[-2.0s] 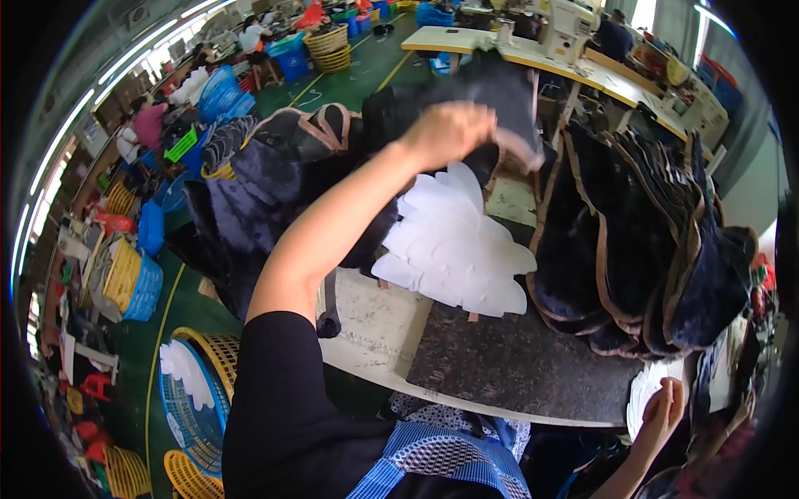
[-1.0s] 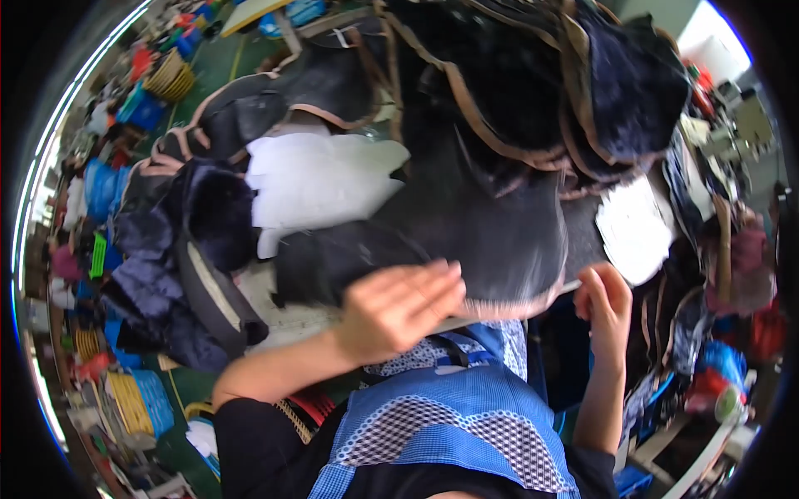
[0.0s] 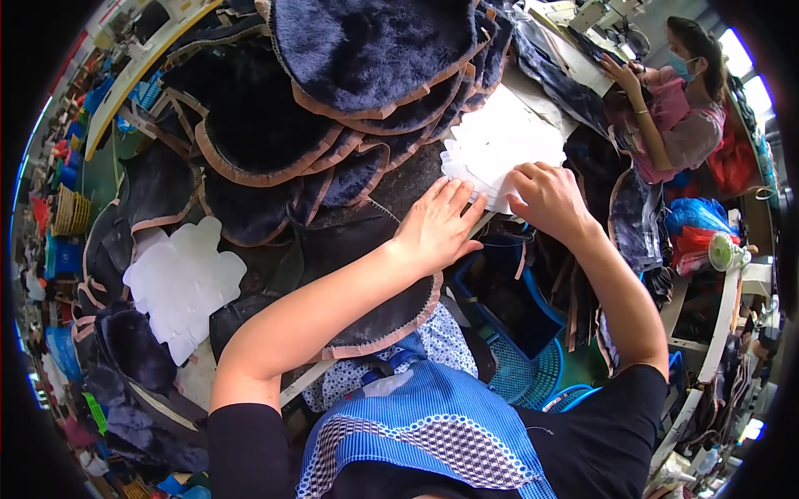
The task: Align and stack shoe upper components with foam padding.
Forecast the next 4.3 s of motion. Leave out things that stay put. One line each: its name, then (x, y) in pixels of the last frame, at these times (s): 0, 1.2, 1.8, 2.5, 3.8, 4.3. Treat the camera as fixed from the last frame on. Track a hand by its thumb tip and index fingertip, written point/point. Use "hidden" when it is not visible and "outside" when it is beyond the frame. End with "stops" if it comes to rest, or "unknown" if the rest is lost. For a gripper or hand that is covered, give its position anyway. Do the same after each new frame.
black leather shoe upper with tan trim: (343, 256) (343, 256) (343, 256) (316, 291) (249, 342) (249, 342)
white rounded triangular toe pad: (493, 168) (634, 180) (401, 283) (404, 265) (344, 306) (344, 306)
white notched semicircular heel pad: (210, 293) (210, 293) (210, 293) (210, 293) (234, 278) (210, 253)
left hand: (479, 245)/(485, 193) (491, 190)/(476, 158) (388, 296)/(371, 306) (400, 332)/(384, 274) (256, 311)/(228, 288) (263, 308)/(226, 284)
right hand: (517, 196)/(522, 185) (672, 127)/(656, 128) (421, 251)/(433, 245) (438, 264)/(441, 266) (232, 237)/(217, 247) (182, 234)/(188, 233)

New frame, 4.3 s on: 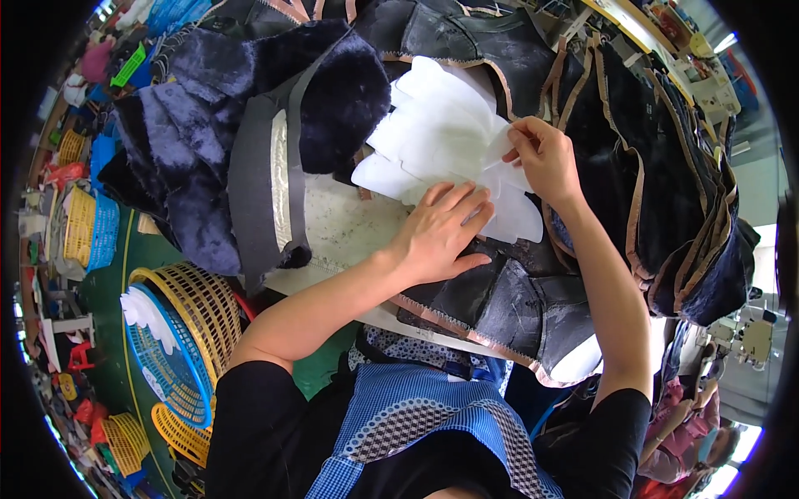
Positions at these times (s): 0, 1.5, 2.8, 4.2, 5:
black leather shoe upper with tan trim: (518, 303) (518, 303) (539, 310) (525, 340) (529, 341)
white notched semicircular heel pad: (499, 168) (477, 303) (489, 315) stops
left hand: (485, 257)/(490, 208) (449, 283)/(430, 265) (459, 323)/(460, 317) (484, 259)/(494, 247) (500, 286)/(497, 280)
right hand: (512, 132)/(509, 135) (509, 313)/(520, 322) (492, 338)/(496, 314) (500, 284)/(501, 271) (507, 296)/(506, 288)

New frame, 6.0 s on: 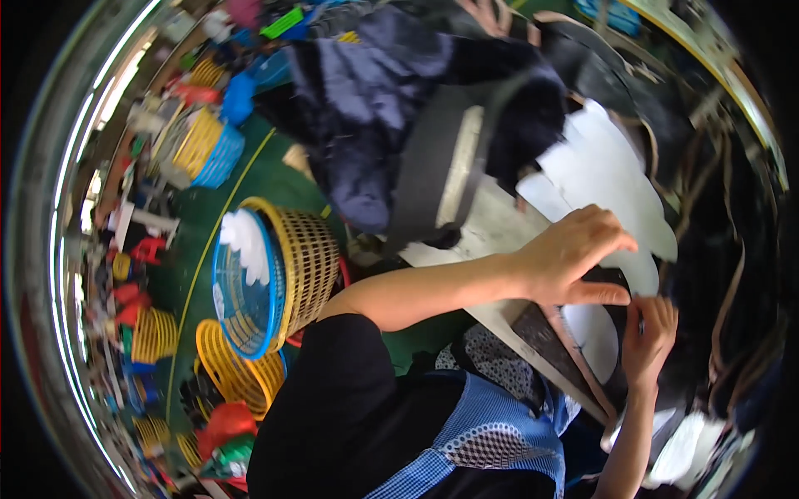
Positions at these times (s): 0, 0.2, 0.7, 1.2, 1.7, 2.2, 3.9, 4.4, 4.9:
black leather shoe upper with tan trim: (608, 389) (608, 389) (608, 389) (608, 389) (608, 389) (608, 389) (608, 389) (604, 341) (622, 306)
dark fur lining with gray backing: (468, 150) (468, 144) (485, 287) (568, 411) (572, 464) (585, 418) (590, 348) (588, 349) (581, 352)
left hand: (620, 302)/(629, 255) (460, 143)/(409, 102) (488, 242)/(520, 207) (517, 384)/(527, 365) (565, 404)/(562, 385) (583, 372)/(592, 351) (597, 291)/(583, 278) (594, 285)/(583, 274) (585, 314)/(577, 305)
right hand: (637, 308)/(637, 303) (666, 308)/(669, 291) (638, 272)/(633, 219) (621, 460)/(628, 447) outside (612, 435)/(656, 400) (625, 351)/(626, 355) (620, 327)/(637, 315) (610, 347)/(620, 338)

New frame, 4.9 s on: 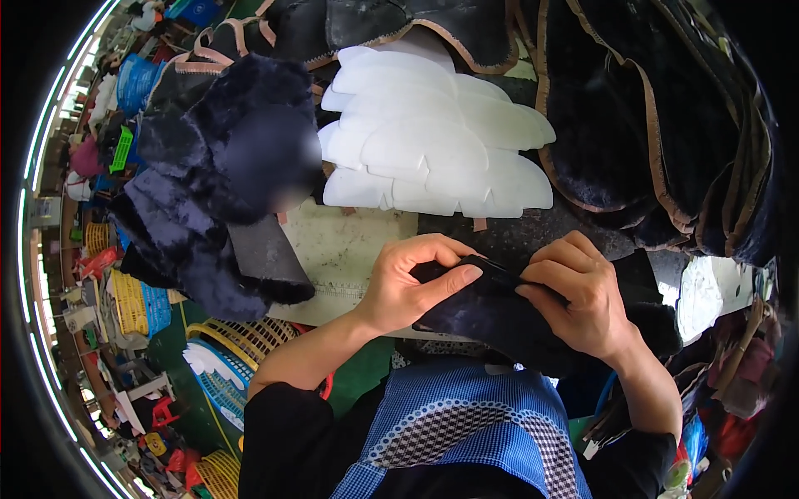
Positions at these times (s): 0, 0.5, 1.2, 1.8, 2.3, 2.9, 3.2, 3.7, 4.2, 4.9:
black leather shoe upper with tan trim: (493, 268) (526, 289) (510, 376) (636, 210) (613, 287) (599, 301) (583, 312) (426, 349) (482, 374) (499, 383)
dark fur lining with gray backing: (499, 312) (509, 329) (515, 337) (582, 107) (591, 109) (601, 112) (592, 216) (564, 314) (515, 335) (527, 342)
left hand: (474, 279)/(459, 276) (486, 282)/(490, 274) (465, 288)/(494, 286) (524, 213)/(537, 229) (650, 245)/(644, 226) (651, 283)/(650, 229) (603, 217)/(605, 186) (486, 269)/(498, 227) (504, 293)/(497, 280) (477, 306)/(522, 299)
right hand: (529, 291)/(532, 279) (554, 313)/(573, 287) (560, 288)/(577, 273) (642, 300)/(650, 287) (617, 339)/(627, 318) (608, 341)/(622, 313) (583, 349)/(619, 304) (457, 365)/(473, 329) (574, 328)/(588, 318) (583, 284)/(594, 279)

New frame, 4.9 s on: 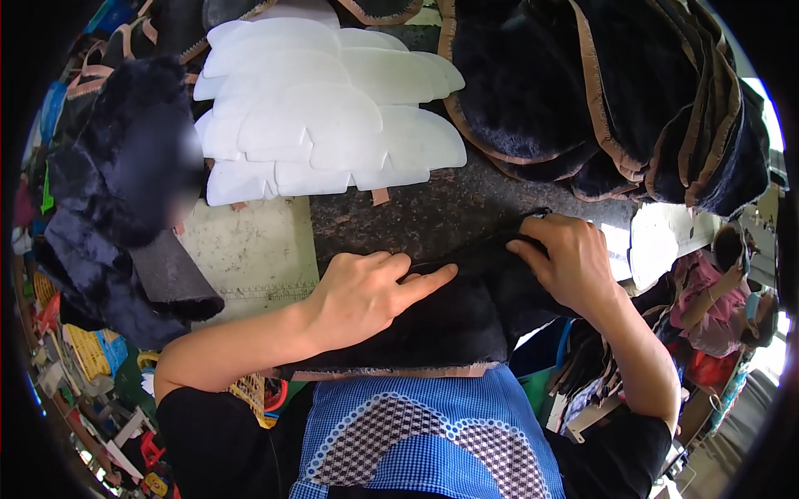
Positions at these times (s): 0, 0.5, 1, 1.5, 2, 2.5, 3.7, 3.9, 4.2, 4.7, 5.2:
black leather shoe upper with tan trim: (437, 371) (443, 370) (440, 369) (445, 374) (468, 388) (469, 391) (461, 387) (463, 387) (469, 390) (435, 292) (457, 307)
white rounded triangular toe pad: hidden hidden hidden hidden hidden hidden hidden hidden hidden (542, 277) (550, 293)
dark fur lining with gray backing: (462, 318) (487, 322) (497, 308) (482, 315) (505, 336) (517, 348) (510, 337) (511, 340) (516, 349) (457, 226) (486, 241)
left hand: (398, 286)/(448, 271) (449, 300)/(475, 270) (465, 276)/(493, 243) (550, 268)/(558, 249) (557, 290)/(568, 270) (572, 287)/(574, 273) (587, 272)/(590, 263) (582, 281)/(589, 270) (578, 303)/(581, 285) (502, 120)/(491, 124) (416, 290)/(465, 235)
right hand: (519, 245)/(530, 237) (525, 253)/(537, 246) (533, 227)/(542, 219) (575, 264)/(590, 260) (588, 283)/(593, 289) (589, 292)/(609, 272) (588, 284)/(608, 287) (587, 287)/(607, 290) (597, 290)/(621, 285) (625, 258)/(627, 220) (586, 212)/(587, 208)

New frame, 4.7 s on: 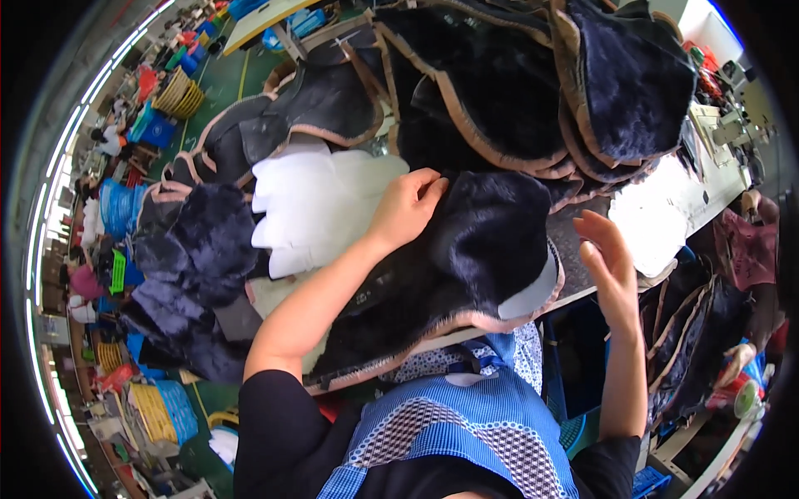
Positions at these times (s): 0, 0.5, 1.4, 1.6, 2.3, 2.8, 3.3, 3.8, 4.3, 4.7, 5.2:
black leather shoe upper with tan trim: (443, 327) (456, 332) (457, 223) (457, 223) (457, 223) (434, 328) (433, 333) (429, 334) (501, 220) (498, 220) (482, 206)
white rounded triangular toe pad: (531, 293) (532, 244) stops
dark fur lining with gray backing: (437, 268) (459, 272) (435, 270) (439, 266) (463, 253) (463, 278) (459, 287) (459, 284) (475, 293) (449, 271) (441, 267)
left hand: (443, 182)/(439, 188) (421, 325)/(439, 271) (469, 354)/(500, 296) (468, 359)/(503, 301) (510, 329)/(529, 284) (464, 244)/(447, 234) (489, 241)/(494, 202) (505, 233)/(487, 226) (483, 268)/(499, 252) (486, 335)/(490, 327) (492, 330)/(492, 321)
right hand: (580, 242)/(584, 212) (534, 222)/(544, 219) (527, 265)/(532, 236) (523, 250)/(523, 227) (539, 241)/(547, 235) (502, 276)/(515, 275) (499, 280)/(517, 294) (483, 288)/(498, 296) (514, 301)/(529, 289) (531, 288)/(539, 280) (511, 271)/(524, 269)

